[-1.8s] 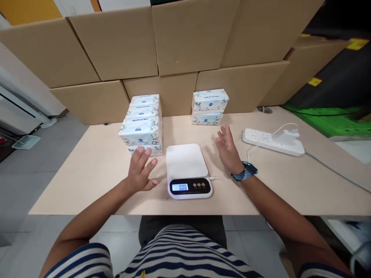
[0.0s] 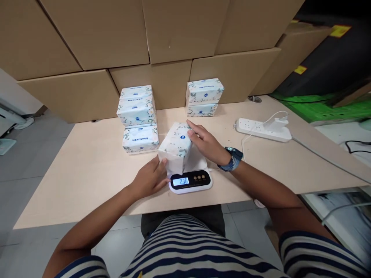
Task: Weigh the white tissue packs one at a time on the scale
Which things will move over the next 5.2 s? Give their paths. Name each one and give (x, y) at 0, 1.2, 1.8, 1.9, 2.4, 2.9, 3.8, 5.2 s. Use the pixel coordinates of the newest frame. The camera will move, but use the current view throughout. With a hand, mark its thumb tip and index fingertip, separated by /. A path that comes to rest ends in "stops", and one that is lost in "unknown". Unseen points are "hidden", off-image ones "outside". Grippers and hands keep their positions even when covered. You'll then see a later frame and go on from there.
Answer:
white floral tissue pack: (176, 147) (188, 144) stops
left hand: (167, 179)/(163, 157) (165, 172)/(167, 149) (165, 171)/(164, 148) (166, 172)/(164, 148) (166, 171)/(166, 147) (166, 170)/(167, 148) (165, 170)/(165, 148) (163, 168)/(157, 144)
right hand: (188, 131)/(183, 119) (211, 150)/(198, 134) (219, 143)/(208, 128) (219, 143)/(209, 129) (222, 141)/(214, 127) (219, 141)/(211, 129) (220, 138)/(210, 130) (219, 140)/(209, 130)

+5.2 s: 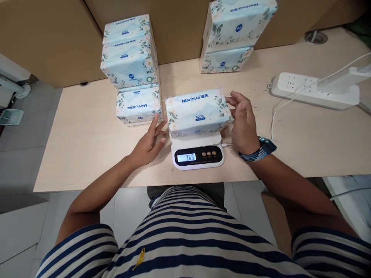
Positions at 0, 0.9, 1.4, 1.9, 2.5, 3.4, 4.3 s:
left hand: (164, 142)/(156, 113) (163, 142)/(157, 114) (164, 142)/(158, 114) (164, 142)/(159, 114) (166, 143)/(160, 115) (170, 148)/(166, 125) (168, 148)/(166, 124)
right hand: (242, 106)/(227, 92) (248, 99)/(236, 84) (249, 99)/(237, 83) (246, 100)/(232, 86) stops

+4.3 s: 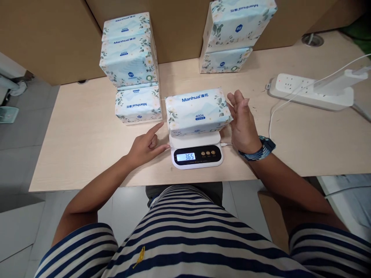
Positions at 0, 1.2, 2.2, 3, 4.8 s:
white floral tissue pack: (198, 113) (240, 68) (222, 67) (235, 71) (235, 71)
white floral tissue pack: (139, 105) (139, 105) (139, 105) (133, 108) (201, 113)
left hand: (167, 147)/(165, 123) (238, 62)/(223, 75) (122, 103)/(124, 99) (96, 88)/(119, 95) unknown
right hand: (245, 100)/(232, 84) (243, 82)/(249, 67) (241, 73)/(231, 67) (143, 114)/(152, 101) (232, 134)/(221, 97)

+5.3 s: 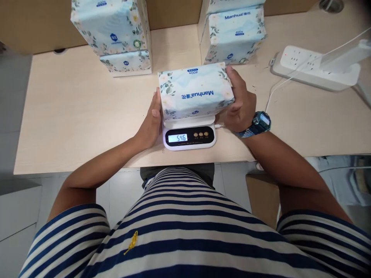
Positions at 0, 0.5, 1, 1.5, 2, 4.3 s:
right hand: (234, 111)/(220, 69) (234, 108)/(223, 66) (237, 105)/(227, 64) (242, 105)/(225, 66) (222, 118)/(228, 62) (221, 114)/(221, 66)

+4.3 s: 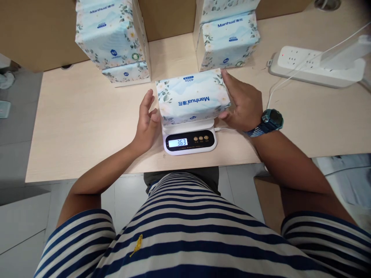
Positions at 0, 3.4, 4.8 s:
white floral tissue pack: (192, 97) hidden (247, 5)
white floral tissue pack: (110, 39) hidden (188, 99)

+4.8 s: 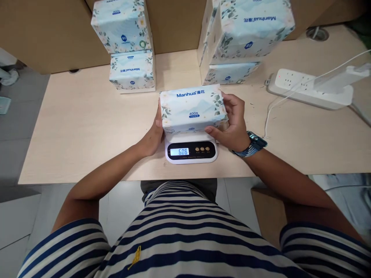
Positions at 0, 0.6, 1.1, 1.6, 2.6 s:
right hand: (203, 136)/(217, 94) (204, 137)/(227, 84) (209, 141)/(225, 79) (212, 144)/(226, 80) (202, 141)/(225, 78)

